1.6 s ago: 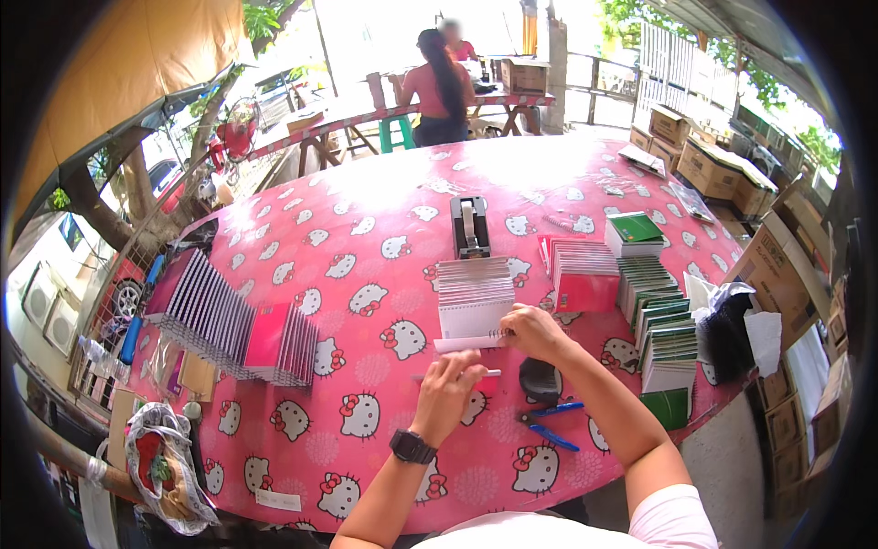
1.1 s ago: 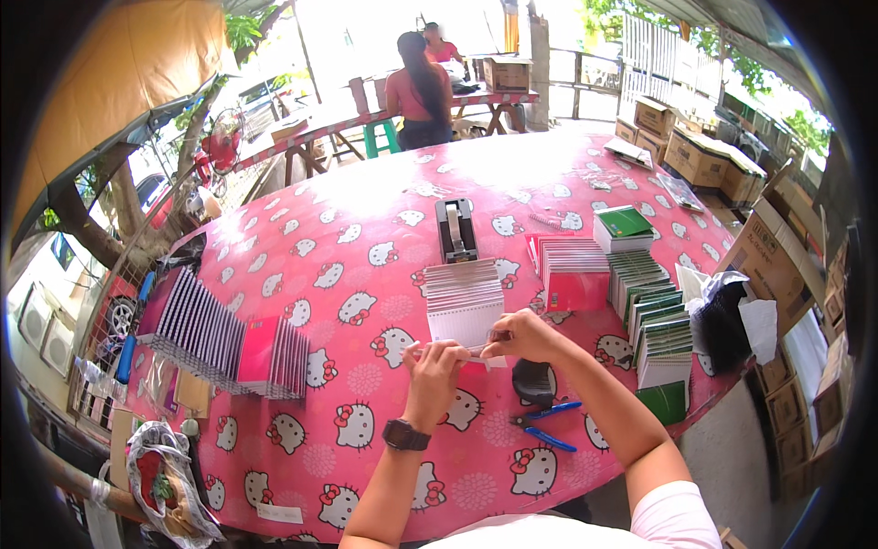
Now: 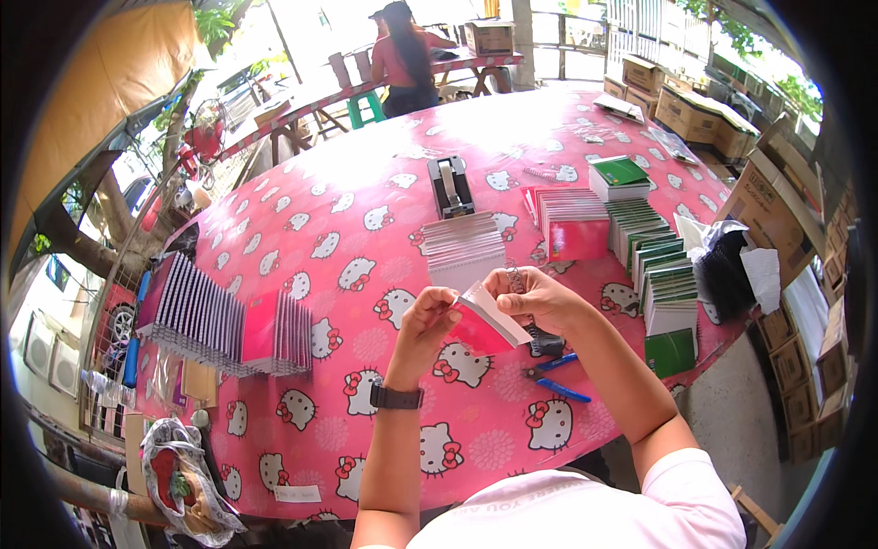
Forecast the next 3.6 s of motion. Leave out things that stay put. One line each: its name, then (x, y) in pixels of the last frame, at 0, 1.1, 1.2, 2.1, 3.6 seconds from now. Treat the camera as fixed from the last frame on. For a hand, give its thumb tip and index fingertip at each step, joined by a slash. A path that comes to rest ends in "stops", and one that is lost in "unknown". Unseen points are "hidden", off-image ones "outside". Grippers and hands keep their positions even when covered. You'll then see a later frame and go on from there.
red-covered notebook: (483, 323) (478, 327) (477, 326) (504, 314) (442, 361)
black spiral coil: (517, 281) (525, 287) (525, 288) hidden (490, 310)
left hand: (457, 313)/(453, 302) (458, 313)/(450, 296) (457, 312)/(449, 298) (472, 317)/(469, 304) (455, 361)/(461, 335)
right hand: (498, 294)/(483, 301) (489, 315)/(484, 307) (487, 314)/(480, 308) (509, 276)/(507, 280) (508, 325)/(492, 299)

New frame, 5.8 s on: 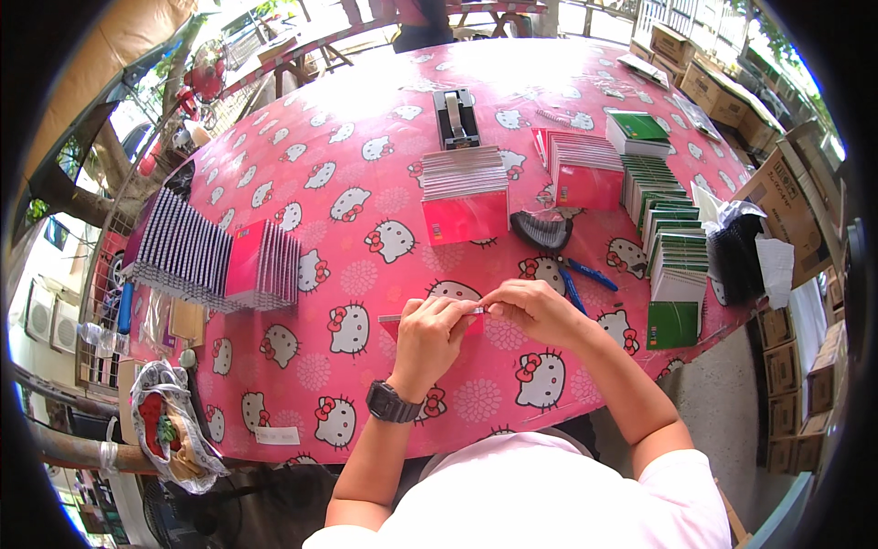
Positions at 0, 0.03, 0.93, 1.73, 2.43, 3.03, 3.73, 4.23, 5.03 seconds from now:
red-covered notebook: (431, 325) (431, 326) (434, 329) (430, 339) (432, 337) (434, 339) (437, 340) (450, 340) (460, 343)
black rubber pad: (540, 231) (540, 231) (538, 250) (535, 235) (470, 268) (460, 264) (487, 312) (482, 304) (455, 307)
black spiral coil: (502, 310) (503, 310) (517, 325) (514, 341) (514, 341) (498, 346) (479, 344) (476, 338) (467, 338)
left hand: (470, 317)/(473, 307) (471, 318)/(473, 308) (485, 322)/(476, 312) (478, 335)/(469, 324) (477, 338)/(470, 331) (476, 343)/(468, 331) (467, 347)/(450, 298) (454, 339)/(415, 282) (417, 329)/(416, 305)
right hand: (495, 319)/(488, 303) (495, 318)/(487, 301) (557, 236)/(558, 225) (543, 262)/(541, 244) (476, 301)/(477, 251) (451, 288)/(462, 251) (490, 328)/(483, 310) (478, 330)/(468, 298) (464, 320)/(450, 304)

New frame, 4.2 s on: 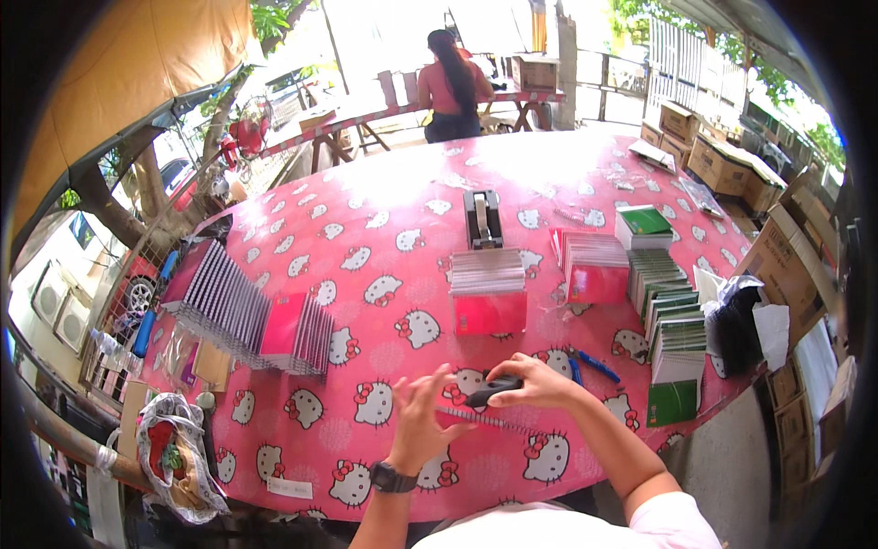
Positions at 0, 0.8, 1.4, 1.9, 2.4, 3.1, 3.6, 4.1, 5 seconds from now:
red-covered notebook: (464, 421) (472, 424) (479, 419) (477, 429) (460, 415) (282, 320) stops
red-covered notebook: (490, 313) (490, 313) (490, 313) (490, 313) (490, 313) (490, 313) (487, 305) (462, 425) (457, 429)
black rubber pad: (494, 391) (470, 392) (475, 378) stops
black spiral coil: (487, 420) (478, 420) hidden hidden (465, 397) hidden hidden hidden hidden
left hand: (467, 420)/(436, 369) (433, 410)/(433, 389) (444, 406)/(448, 391) (456, 412)/(454, 403) (430, 387)/(425, 378) (263, 344)/(251, 345) (285, 347)/(258, 337) (449, 430)/(438, 416) (456, 435)/(471, 419)
right hand: (489, 413)/(481, 385) (477, 404)/(465, 390) (463, 412)/(464, 374) (461, 412)/(469, 399) (457, 405)/(464, 367) (528, 327)/(524, 304) (515, 290)/(514, 282) (497, 412)/(499, 405) (695, 350)/(701, 343)

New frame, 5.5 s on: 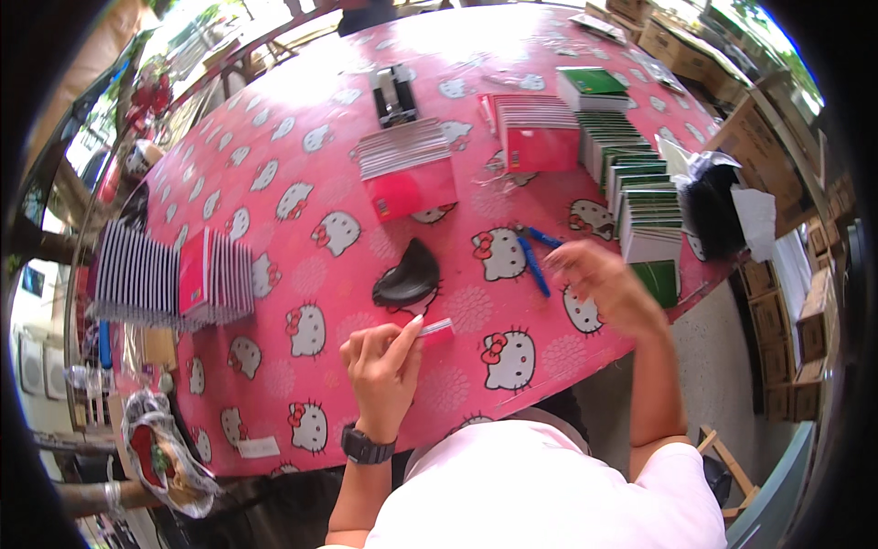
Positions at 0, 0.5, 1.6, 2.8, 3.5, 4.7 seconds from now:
red-covered notebook: (406, 342) (406, 344) (409, 356) (418, 363) (426, 361) (431, 354)
black rubber pad: (407, 277) (407, 277) (406, 280) (462, 327) (435, 325) (459, 261)
black spiral coil: (573, 269) (489, 318) (497, 343) (462, 356) (441, 351) (430, 336)
left hand: (420, 342)/(417, 322) (425, 341)/(422, 329) (463, 351)/(454, 335) (443, 360)/(418, 318) (386, 359)/(371, 337) (400, 341)/(398, 322)
right hand: (571, 272)/(557, 250) (472, 325)/(457, 317) (419, 312)/(423, 248) (476, 347)/(455, 333) (451, 346)/(429, 326) (432, 342)/(418, 303)

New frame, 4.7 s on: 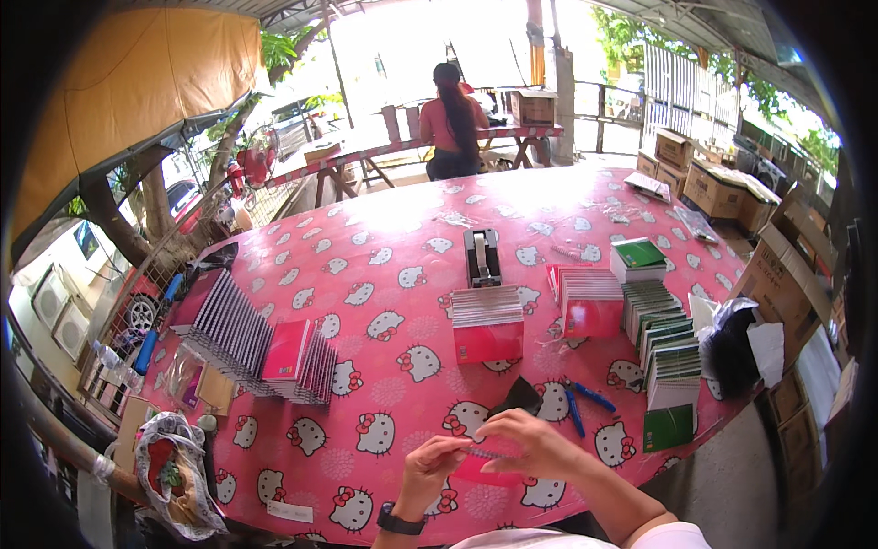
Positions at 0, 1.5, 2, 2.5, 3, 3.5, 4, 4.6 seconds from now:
red-covered notebook: (486, 467) (476, 473) (392, 436) (305, 334) (291, 336) (287, 346) stops
red-covered notebook: (488, 342) (488, 342) (488, 342) (488, 342) (481, 334) (459, 453) (460, 452) (466, 449)
black spiral coil: (486, 454) hidden (403, 415) hidden hidden hidden hidden hidden
left hand: (459, 456)/(462, 441) (475, 457)/(465, 448) (362, 396)/(350, 377) (330, 322)/(305, 293) (324, 339)/(287, 296) (446, 455)/(437, 441) (466, 453)/(475, 443) (476, 446)/(482, 438)
right hand: (487, 458)/(483, 428) (471, 456)/(479, 448) (471, 444)/(482, 395) (525, 431)/(522, 422) (499, 321)/(500, 311) (485, 438)/(483, 432) (640, 353)/(637, 349) (725, 341)/(728, 337)

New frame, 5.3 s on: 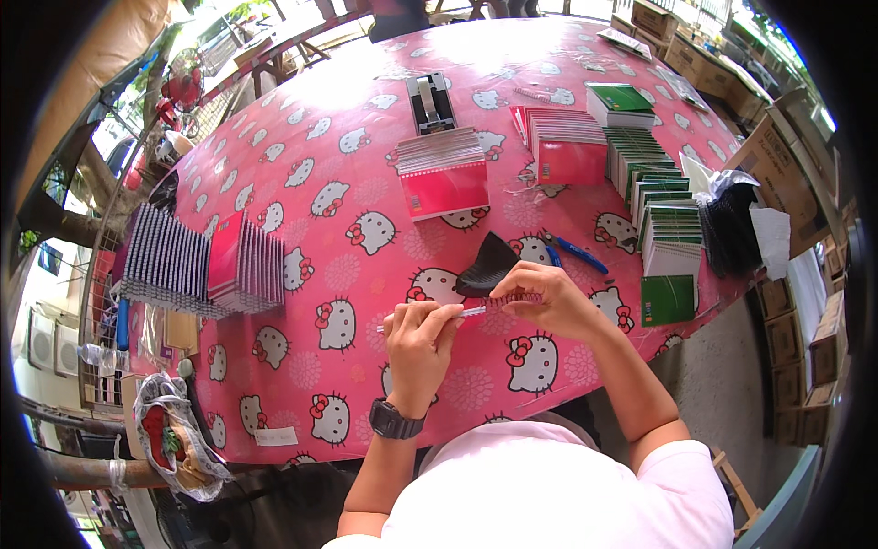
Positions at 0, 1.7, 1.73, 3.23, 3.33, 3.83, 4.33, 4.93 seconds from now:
red-covered notebook: (436, 324) (426, 341) (427, 341) (445, 340) (446, 343) (448, 329) (448, 343) (443, 333)
black rubber pad: (487, 268) (497, 305) (495, 312) (446, 298) (439, 310) (483, 275) (483, 275) hidden
black spiral coil: (519, 299) (521, 340) (522, 340) (448, 332) (449, 336) hidden hidden hidden
left hand: (460, 319)/(457, 310) (461, 338)/(445, 332) (461, 339)/(444, 332) (402, 322)/(395, 301) (401, 323)/(396, 303) (423, 311)/(421, 292) (417, 318)/(416, 307) (431, 306)/(428, 296)
right hand: (508, 311)/(496, 295) (501, 309)/(476, 305) (504, 308)/(477, 306) (441, 305)/(445, 285) (451, 301)/(435, 305) (436, 313)/(428, 290) (431, 322)/(432, 303) (436, 316)/(432, 294)

